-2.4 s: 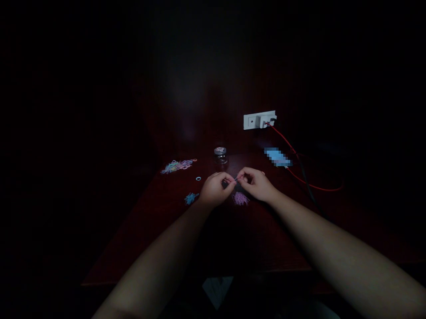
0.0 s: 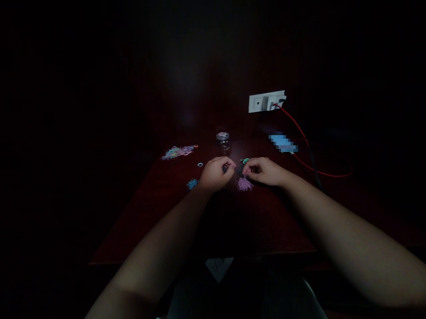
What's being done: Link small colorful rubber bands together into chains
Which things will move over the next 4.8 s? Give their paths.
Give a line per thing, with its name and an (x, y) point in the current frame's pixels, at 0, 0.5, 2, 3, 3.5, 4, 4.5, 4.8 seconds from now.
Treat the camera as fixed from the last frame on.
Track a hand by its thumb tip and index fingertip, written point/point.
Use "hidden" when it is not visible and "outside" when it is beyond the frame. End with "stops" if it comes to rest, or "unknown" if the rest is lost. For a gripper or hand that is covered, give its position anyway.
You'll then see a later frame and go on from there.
small purple linked bands: hidden hidden hidden (184, 153) (185, 154) (194, 155) (238, 167) (238, 168)
left hand: (232, 166)/(235, 168) (237, 175)/(239, 175) (193, 158)/(192, 154) (185, 153)/(186, 152) (187, 154)/(186, 153) (194, 155)/(194, 154) (239, 167)/(238, 158) (236, 170)/(234, 160)
right hand: (247, 175)/(244, 176) (248, 177)/(244, 179) (246, 167)/(244, 171) (246, 166)/(245, 170) (245, 167)/(244, 171) (243, 167)/(241, 171) (240, 170)/(239, 168) (239, 170)/(237, 168)

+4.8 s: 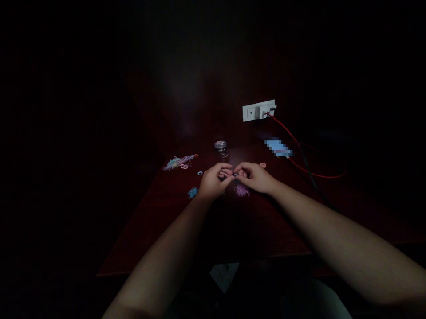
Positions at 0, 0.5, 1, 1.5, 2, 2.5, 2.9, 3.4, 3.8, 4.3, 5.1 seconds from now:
left hand: (233, 177)/(231, 167) (234, 178)/(235, 169) (234, 177)/(234, 171) (234, 177)/(234, 171) (234, 178)/(235, 173) (233, 177)/(234, 171) (232, 175)/(233, 172) (233, 176)/(233, 172) (234, 178)/(234, 172) (232, 176)/(233, 171) (235, 180)/(236, 178)

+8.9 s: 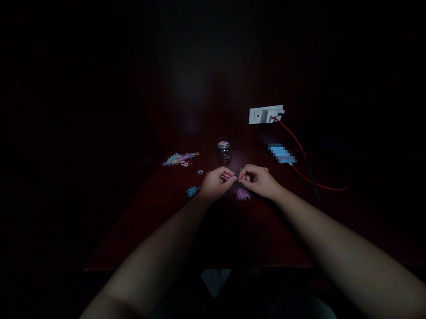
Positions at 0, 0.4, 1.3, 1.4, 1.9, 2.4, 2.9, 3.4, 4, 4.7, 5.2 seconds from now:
small purple linked bands: (238, 178) (237, 177) (238, 176) (238, 176) (237, 175) (238, 177) (237, 176) (240, 187) (240, 187) hidden hidden
left hand: (236, 178)/(234, 177) (236, 177)/(233, 177) (237, 179)/(236, 175) (236, 179)/(236, 175) (235, 176)/(235, 173) (237, 180)/(237, 174) (235, 177)/(236, 174) (238, 187)/(242, 187) (236, 187)/(241, 185) (232, 180)/(235, 176) (195, 164)/(198, 162)
right hand: (240, 180)/(240, 181) (240, 180)/(240, 180) (240, 177)/(240, 178) (240, 177)/(240, 178) (240, 178)/(241, 179) (241, 178)/(242, 179) (241, 178)/(242, 180) (244, 172)/(243, 175) (246, 170)/(245, 173) (243, 173)/(243, 174) (241, 176)/(242, 177)

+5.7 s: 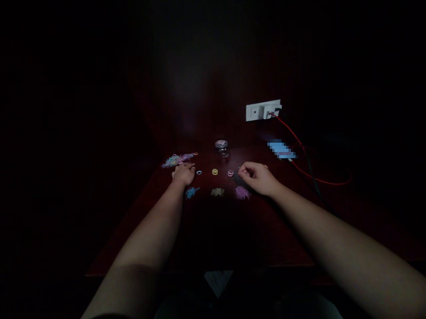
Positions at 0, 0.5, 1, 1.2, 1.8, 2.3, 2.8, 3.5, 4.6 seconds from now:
small purple linked bands: hidden hidden (189, 165) (196, 161) (231, 172) (234, 174) stops
left hand: (195, 167)/(195, 164) (193, 167)/(194, 165) (193, 167)/(192, 164) (196, 162)/(193, 160) (229, 174)/(226, 165) (232, 177)/(231, 168) (232, 176)/(231, 169) (230, 174)/(231, 168) (231, 177)/(232, 175)
right hand: (240, 174)/(240, 177) (240, 175)/(242, 177) (241, 174)/(242, 176) (241, 174)/(241, 176) (236, 176)/(232, 172) (237, 175)/(236, 175) (238, 175)/(238, 176) (238, 176)/(238, 177) (237, 178)/(237, 179)

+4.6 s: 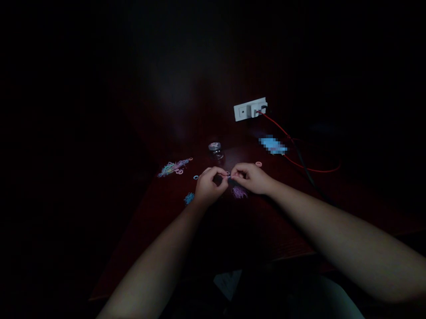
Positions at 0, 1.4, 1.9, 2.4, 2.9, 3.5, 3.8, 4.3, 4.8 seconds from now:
small purple linked bands: (229, 177) (229, 179) (229, 181) (230, 180) (231, 182) (238, 183) (239, 184) (237, 185) hidden
left hand: (226, 179)/(227, 176) (226, 180)/(227, 177) (228, 183)/(230, 181) (226, 185)/(227, 184) (228, 186)/(228, 186) (227, 188)/(228, 188) (229, 188)/(229, 189) stops
right hand: (233, 178)/(233, 180) (234, 180)/(233, 181) (233, 180)/(233, 181) (234, 181)/(234, 182) (235, 180)/(234, 182) (242, 183)/(241, 185) (244, 186)/(243, 187) (241, 185)/(238, 187) (238, 179)/(235, 182)

